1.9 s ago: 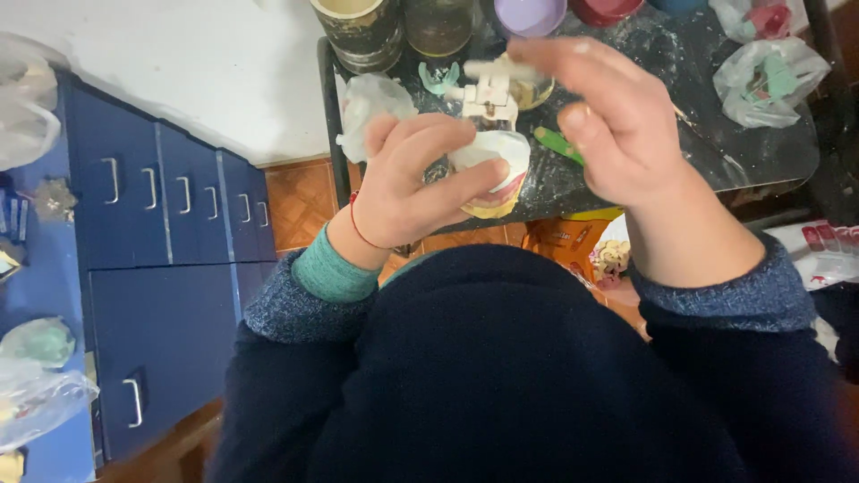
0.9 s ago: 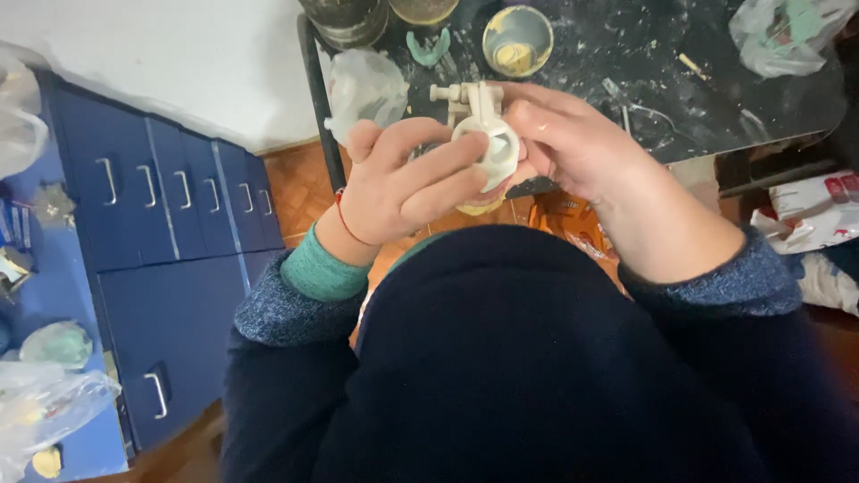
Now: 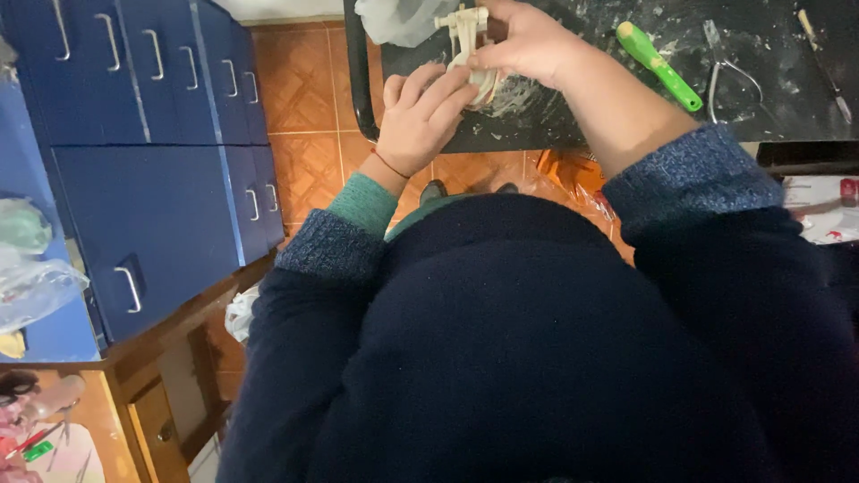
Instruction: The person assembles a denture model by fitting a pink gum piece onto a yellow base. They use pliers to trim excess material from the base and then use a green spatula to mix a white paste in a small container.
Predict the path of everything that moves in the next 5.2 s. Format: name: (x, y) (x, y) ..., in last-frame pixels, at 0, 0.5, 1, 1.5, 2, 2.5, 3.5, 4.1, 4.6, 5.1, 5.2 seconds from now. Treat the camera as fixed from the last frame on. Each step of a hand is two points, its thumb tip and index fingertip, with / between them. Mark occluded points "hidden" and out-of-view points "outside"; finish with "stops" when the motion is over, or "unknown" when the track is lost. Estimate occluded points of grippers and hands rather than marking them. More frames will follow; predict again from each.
denture model in a white articulator: (474, 64) (473, 56) (466, 51) (461, 51) (460, 53) (532, 53) stops
green spatula: (659, 66) (659, 66) (659, 66) (659, 66) (659, 66) (660, 66) outside (436, 82) (526, 226) (834, 308) (855, 327)
small grey-blue mixing bowl: hidden hidden hidden hidden hidden hidden (574, 23) (394, 130) (563, 195) (849, 286) outside
left hand: (458, 108)/(473, 86) (444, 101)/(475, 73) (422, 95)/(450, 54) (429, 89)/(455, 66) (432, 88)/(454, 69) (524, 105)/(560, 73) outside (373, 77)/outside (526, 100)/(573, 59) (800, 205)/(838, 169) (854, 222)/outside
right hand: (475, 63)/(459, 21) (475, 50)/(485, 32) unknown

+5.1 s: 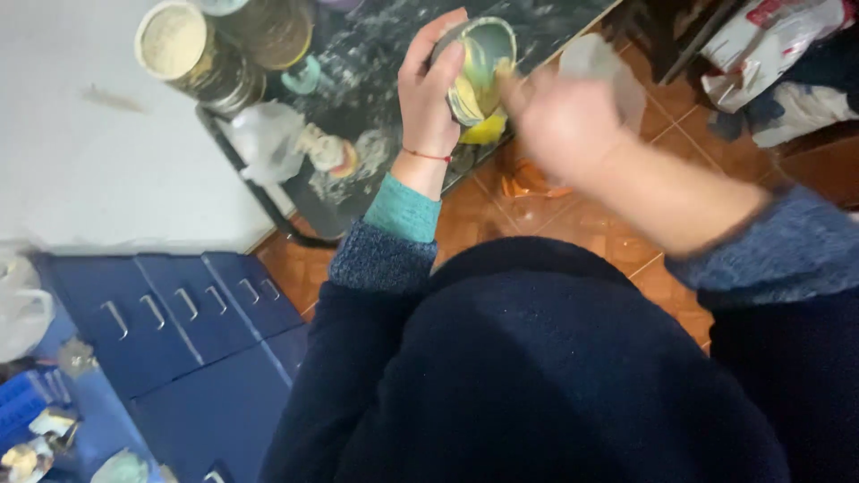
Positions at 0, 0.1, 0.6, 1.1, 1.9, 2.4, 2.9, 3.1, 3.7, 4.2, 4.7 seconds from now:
green spatula: (486, 87) (520, 85) (650, 5) outside (647, 30) (619, 40) (726, 3) (662, 42) outside (659, 8) (652, 24)
small grey-blue mixing bowl: (475, 70) (511, 62) outside outside (574, 47) (592, 16) (554, 12) (539, 10) (634, 50) outside (665, 1)
left hand: (458, 58)/(458, 25) (492, 37)/(494, 3) outside outside (532, 22)/(543, 21) (592, 6)/(582, 11) unknown
right hand: (533, 120)/(509, 81) (573, 99)/(544, 57) (683, 19)/outside (617, 39)/(617, 17) (687, 48)/(658, 26) (630, 66)/(634, 39) (710, 36)/(699, 17) (688, 72)/(682, 55) outside (695, 65)/(684, 12) (691, 66)/(680, 28)

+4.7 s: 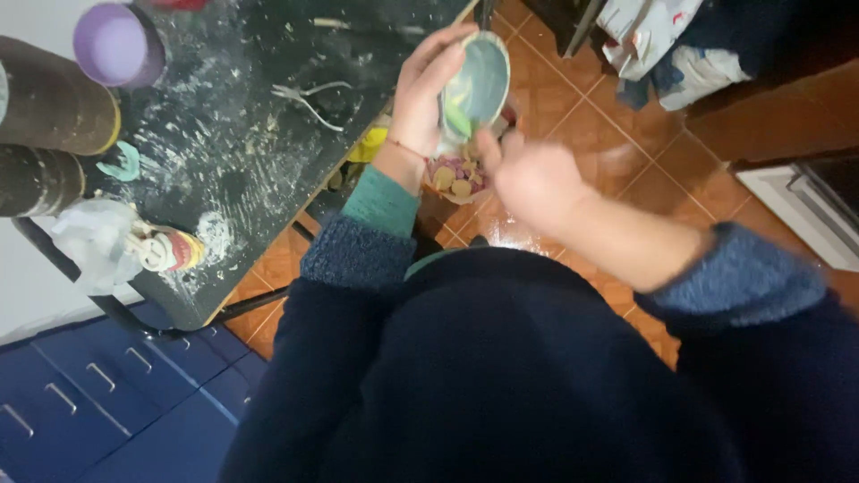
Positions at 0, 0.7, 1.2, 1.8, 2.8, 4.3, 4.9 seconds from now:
green spatula: (460, 122) (530, 71) (524, 70) (475, 87) (511, 62) (308, 161) (266, 106)
small grey-blue mixing bowl: (475, 85) (469, 98) (473, 111) (459, 61) (455, 70) (277, 228) (216, 173)
left hand: (458, 59)/(472, 36) (410, 34)/(467, 42) (458, 56)/(475, 78) (440, 56)/(442, 19) (449, 55)/(438, 30) (269, 256)/(259, 233) (226, 194)/(183, 185)
right hand: (515, 148)/(495, 112) (534, 106)/(535, 85) (556, 81)/(551, 72) (500, 119)/(503, 99) (548, 92)/(534, 65) (322, 177)/(314, 177) (277, 123)/(272, 121)

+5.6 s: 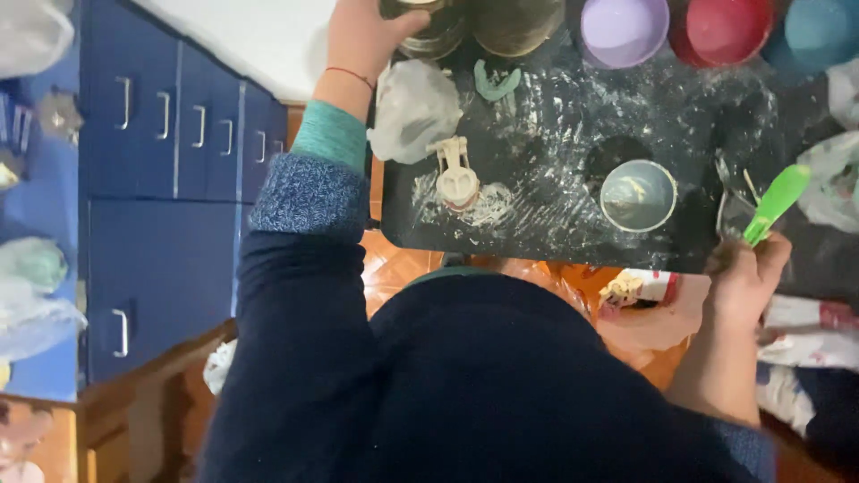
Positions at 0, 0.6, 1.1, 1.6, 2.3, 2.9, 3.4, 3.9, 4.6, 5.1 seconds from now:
green spatula: (768, 217) (825, 217) (663, 213) (598, 210) (665, 212) (710, 249) (611, 213) (674, 216) (673, 257) (669, 266)
tall dark powder canister with cream rim: (424, 21) (460, 74) (600, 229) (589, 229) (582, 218) (588, 218) (589, 214) (588, 208) (468, 149) (402, 68)
left hand: (419, 18)/outside (446, 98)/(411, 45) (552, 251)/(555, 218) (548, 252)/(567, 216) (551, 239)/(552, 209) (549, 242)/(557, 213) (554, 246)/(564, 218) (556, 239)/(561, 211) (449, 135)/(412, 104) (391, 27)/(346, 1)
right hand: (744, 242)/(753, 236) (811, 257)/(832, 239) (687, 236)/(694, 222) (631, 199)/(625, 196) (733, 215)/(715, 216) (719, 275)/(726, 262) (645, 207)/(636, 203) (741, 221)/(726, 221) (697, 291)/(706, 275) (683, 303)/(696, 286)

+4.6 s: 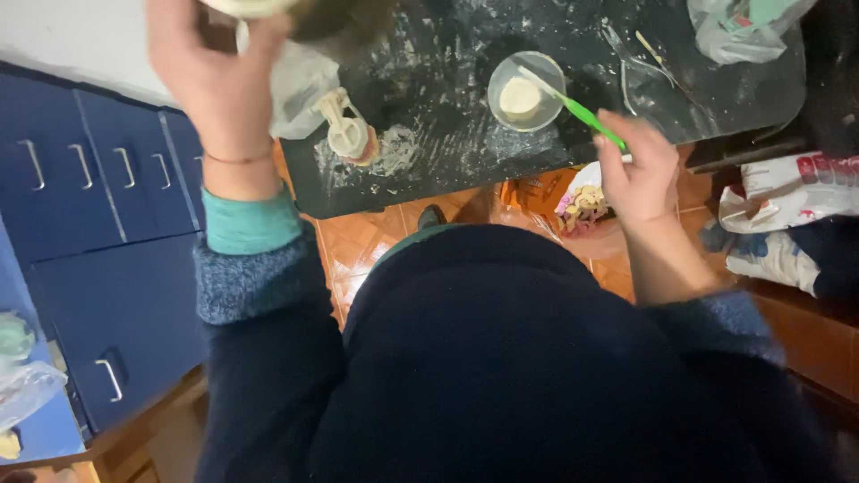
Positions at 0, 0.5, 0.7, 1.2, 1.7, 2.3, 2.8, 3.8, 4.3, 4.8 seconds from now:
green spatula: (574, 109) (583, 128) (584, 125) (592, 106) (485, 41) (442, 96) (483, 117) (486, 134) (460, 128) (446, 105)
tall dark powder canister with cream rim: (302, 16) outside outside stops
red rubber bowl: hidden hidden hidden hidden hidden outside (611, 29) (614, 57) hidden hidden
left hand: (284, 10)/outside outside outside outside (515, 103)/(529, 71) (450, 152)/(459, 142) (475, 173)/(485, 164) (478, 188)/(486, 178) (459, 186)/(456, 179) (427, 137)/(420, 130)
right hand: (605, 135)/(607, 115) (606, 161)/(612, 138) (608, 163)/(613, 141) (629, 146)/(631, 118) (534, 92)/(550, 96) outside (616, 80)/(642, 67) (621, 110)/(643, 101) outside (530, 19)/outside

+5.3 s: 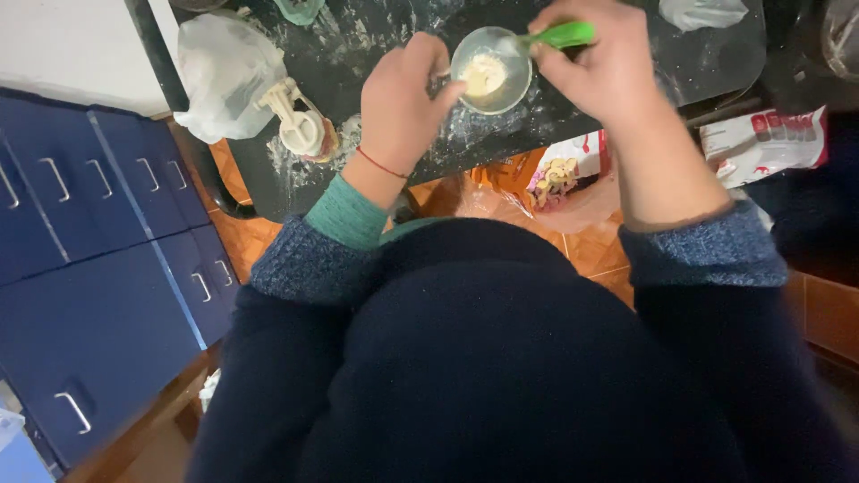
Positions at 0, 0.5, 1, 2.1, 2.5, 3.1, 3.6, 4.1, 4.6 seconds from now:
green spatula: (537, 40) (527, 79) (502, 69) (520, 52) (519, 76) (526, 52) (504, 84) (552, 59) (596, 117)
small grey-blue mixing bowl: (490, 71) (493, 66) (486, 64) (488, 64) (489, 66) (489, 62) (491, 59) (498, 60) (578, 135)
left hand: (469, 93)/(444, 64) (494, 124)/(468, 30) (492, 120)/(467, 29) (492, 117)/(469, 29) (491, 116)/(467, 28) (491, 115)/(469, 28) (492, 113)/(469, 26) (500, 129)/(471, 26) (567, 86)/(593, 95)
right hand: (537, 56)/(534, 42) (520, 88)/(518, 72) (504, 87)/(500, 73) (512, 66)/(506, 60) (507, 78)/(504, 75) (515, 65)/(506, 57) (501, 86)/(495, 80) (588, 32)/(576, 35) (643, 113)/(629, 103)

